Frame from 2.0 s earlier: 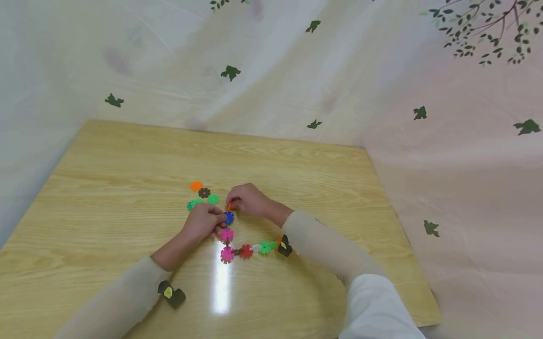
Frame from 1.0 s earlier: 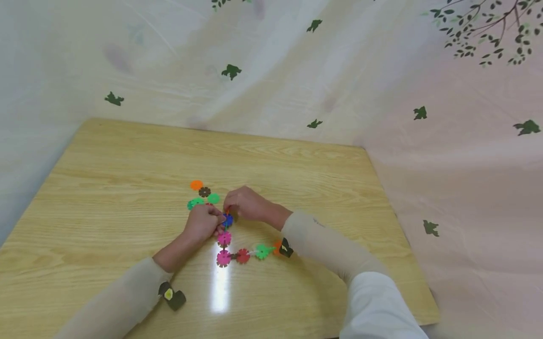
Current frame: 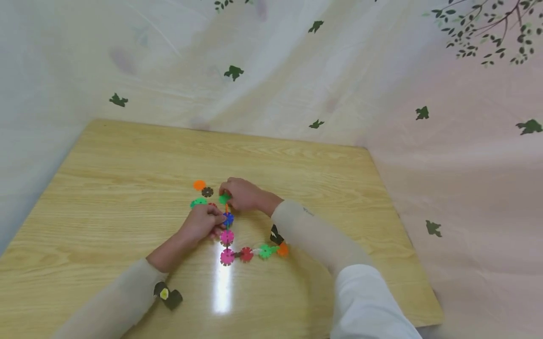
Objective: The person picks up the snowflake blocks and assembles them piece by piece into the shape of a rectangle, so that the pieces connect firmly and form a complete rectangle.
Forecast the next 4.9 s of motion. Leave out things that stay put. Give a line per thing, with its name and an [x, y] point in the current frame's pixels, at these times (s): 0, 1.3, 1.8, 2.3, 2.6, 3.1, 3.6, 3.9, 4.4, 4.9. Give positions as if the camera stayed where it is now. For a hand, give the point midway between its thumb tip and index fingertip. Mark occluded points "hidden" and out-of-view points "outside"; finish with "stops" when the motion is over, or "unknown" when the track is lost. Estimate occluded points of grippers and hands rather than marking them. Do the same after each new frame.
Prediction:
orange snowflake block: [227, 209] [226, 207] [225, 211] [237, 192] [236, 217] stops
light green snowflake block: [224, 199] [234, 201] [235, 201] [236, 202] [236, 202] [236, 202] [236, 202] [236, 202] [242, 204] [245, 216]
right hand: [225, 199] [229, 203] [226, 213] [237, 196] [236, 218] [236, 225] [233, 225] [235, 218] [240, 206] [244, 214]

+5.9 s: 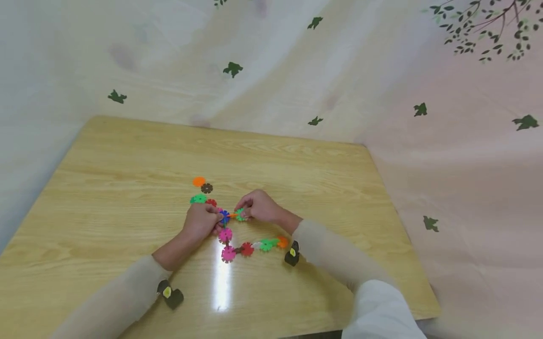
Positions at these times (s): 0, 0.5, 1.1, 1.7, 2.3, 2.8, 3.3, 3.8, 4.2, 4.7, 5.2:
pink snowflake block: [218, 209] [219, 209] [242, 199] [252, 212] [251, 213] [249, 213] [252, 206] [251, 212] stops
right hand: [241, 213] [229, 205] [241, 201] [253, 214] [252, 215] [248, 216] [252, 204] [253, 213] stops

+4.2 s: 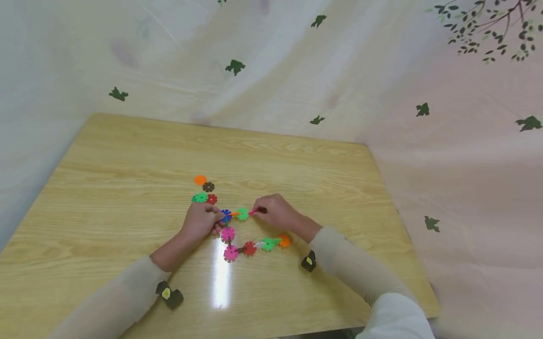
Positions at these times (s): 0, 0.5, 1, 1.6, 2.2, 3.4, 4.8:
multicolored snowflake block assembly: [244, 240] [243, 240] [243, 241] [243, 242] [242, 241] [236, 236] [251, 254]
orange snowflake block: [234, 215] [235, 215] [234, 216] [234, 217] [233, 216] [215, 217] [231, 256]
light green snowflake block: [243, 214] [242, 215] [243, 216] [243, 217] [242, 216] [223, 213] [235, 245]
pink snowflake block: [253, 212] [252, 214] [252, 214] [251, 216] [250, 214] [232, 208] [236, 236]
red snowflake block: [212, 199] [212, 199] [212, 199] [212, 199] [212, 199] [212, 199] [240, 226]
left hand: [224, 216] [224, 216] [224, 217] [224, 217] [223, 217] [209, 223] [233, 243]
right hand: [254, 215] [252, 216] [253, 216] [253, 217] [250, 217] [244, 196] [241, 224]

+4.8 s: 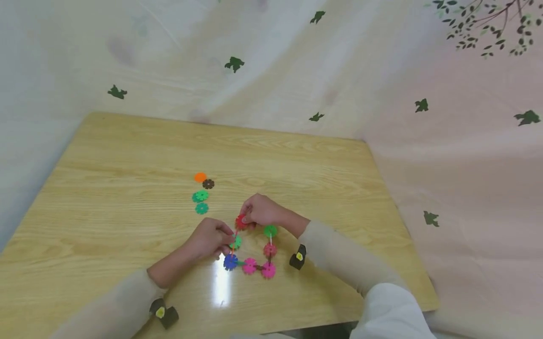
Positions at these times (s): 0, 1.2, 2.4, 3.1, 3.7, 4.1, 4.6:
red snowflake block: [241, 222] [233, 224] stops
teal snowflake block: [202, 208] [201, 207] [235, 214] stops
light green snowflake block: [202, 196] [202, 196] [202, 196] [202, 196] [208, 194] [231, 198] [232, 206]
left hand: [234, 239] [231, 240] [233, 224] stops
right hand: [242, 221] [205, 209] [238, 212] [230, 209] [210, 195] [229, 195] [231, 203]

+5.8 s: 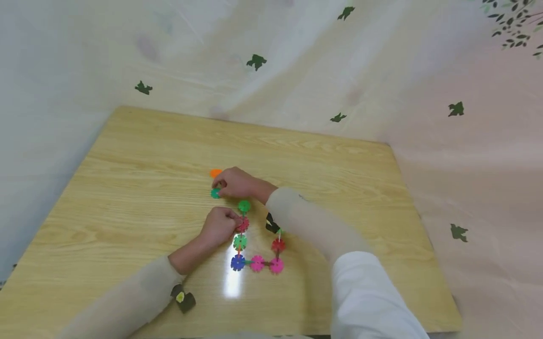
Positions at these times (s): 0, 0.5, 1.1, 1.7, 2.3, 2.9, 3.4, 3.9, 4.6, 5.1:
teal snowflake block: [216, 193] [220, 196] [248, 193] [258, 205] [257, 208] [253, 209] stops
brown snowflake block: [222, 183] [222, 183] [222, 183] [222, 183] [222, 183] [222, 183] [230, 185] [261, 197] [265, 210] [261, 211]
left hand: [241, 223] [239, 223] [243, 223] [241, 218] [244, 206] stops
right hand: [217, 191] [220, 195] [249, 192] [259, 206] [255, 209] [249, 207] [230, 188] [259, 194] [263, 207] [259, 207]

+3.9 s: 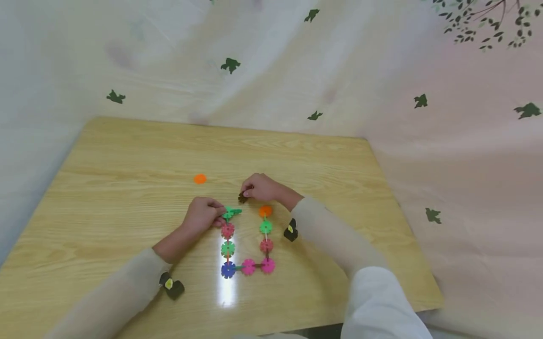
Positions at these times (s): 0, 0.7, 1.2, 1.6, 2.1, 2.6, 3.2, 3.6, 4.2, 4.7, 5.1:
brown snowflake block: [243, 197] [248, 209] [244, 210] stops
orange snowflake block: [200, 178] [200, 178] [200, 178] [200, 178] [199, 179] [247, 193] [251, 205] stops
right hand: [243, 195] [248, 208] [244, 208] [242, 204] [203, 181] [245, 191] [253, 206] [254, 206] [249, 207] [266, 207] [264, 208]

